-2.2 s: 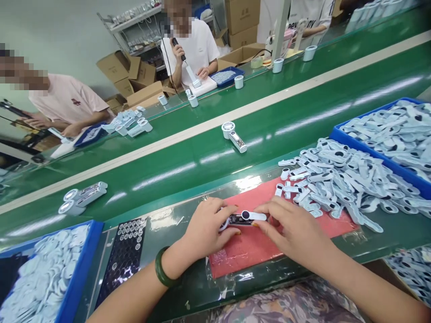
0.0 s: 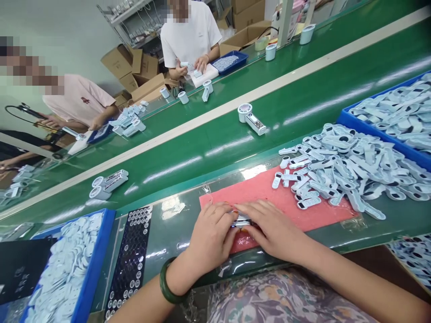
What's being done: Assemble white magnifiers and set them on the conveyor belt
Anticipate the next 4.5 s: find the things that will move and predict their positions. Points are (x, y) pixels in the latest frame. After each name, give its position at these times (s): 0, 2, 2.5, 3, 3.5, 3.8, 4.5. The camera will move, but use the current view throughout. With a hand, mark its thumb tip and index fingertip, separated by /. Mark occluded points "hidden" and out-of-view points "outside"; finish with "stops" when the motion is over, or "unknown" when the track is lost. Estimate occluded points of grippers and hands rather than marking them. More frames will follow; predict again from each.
white magnifier body: (239, 222) (220, 129) stops
white magnifier body: (104, 190) hidden (242, 207) (225, 206) (235, 206) (242, 218) (250, 212)
white handle cover with black circle: (243, 220) (223, 130) stops
white handle cover with black circle: hidden (233, 202) (259, 187) (235, 204) (241, 206) (247, 216) (253, 211)
right hand: (246, 224)/(232, 208) (250, 206)/(246, 207) (275, 195)/(273, 196) (252, 207)/(252, 210) (250, 209)/(246, 208) (252, 224)/(242, 211) (252, 225)/(243, 209)

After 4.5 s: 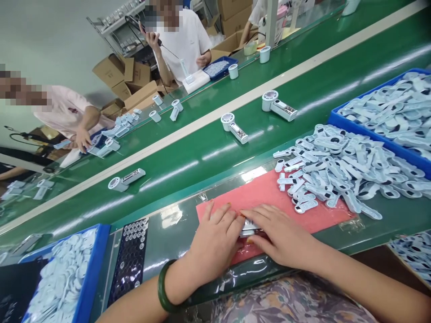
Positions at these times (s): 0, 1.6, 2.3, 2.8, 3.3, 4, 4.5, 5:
white magnifier body: (245, 226) (221, 136) stops
white magnifier body: (127, 179) (156, 172) (221, 227) (227, 223) (240, 239) (245, 233) stops
white handle cover with black circle: (249, 224) (227, 138) stops
white handle cover with black circle: hidden (247, 217) (237, 219) (241, 220) (245, 232) stops
left hand: (240, 236)/(245, 221) (168, 184)/(170, 176) (238, 232)/(234, 214) (234, 224)/(237, 222) (237, 245)/(242, 234) (239, 244)/(244, 229) (244, 249)/(246, 230) (239, 243)/(248, 227)
right hand: (251, 235)/(241, 218) (252, 218)/(247, 215) (245, 219)/(241, 219) (246, 218)/(242, 220) (249, 239)/(236, 226) (250, 238)/(237, 224) (252, 236)/(234, 219) (253, 237)/(234, 219)

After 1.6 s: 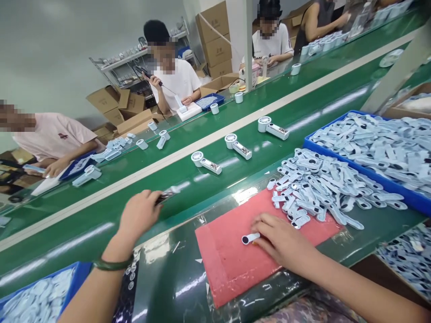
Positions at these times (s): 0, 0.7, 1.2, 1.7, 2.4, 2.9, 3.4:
white magnifier body: (162, 196) (234, 246) (237, 240) (254, 257) (259, 249) stops
white handle cover with black circle: (252, 238) (243, 240) (247, 240) (252, 254) stops
left hand: (170, 207)/(172, 199) (245, 254)/(240, 234) (241, 246)/(244, 243) (246, 268)/(250, 256) (247, 268)/(251, 250) (253, 273)/(253, 251) (247, 267)/(254, 248)
right hand: (256, 238)/(252, 236) (251, 239)/(246, 240) (251, 238)/(247, 240) (256, 261)/(242, 248) (257, 260)/(243, 245) (259, 258)/(240, 240) (260, 259)/(239, 240)

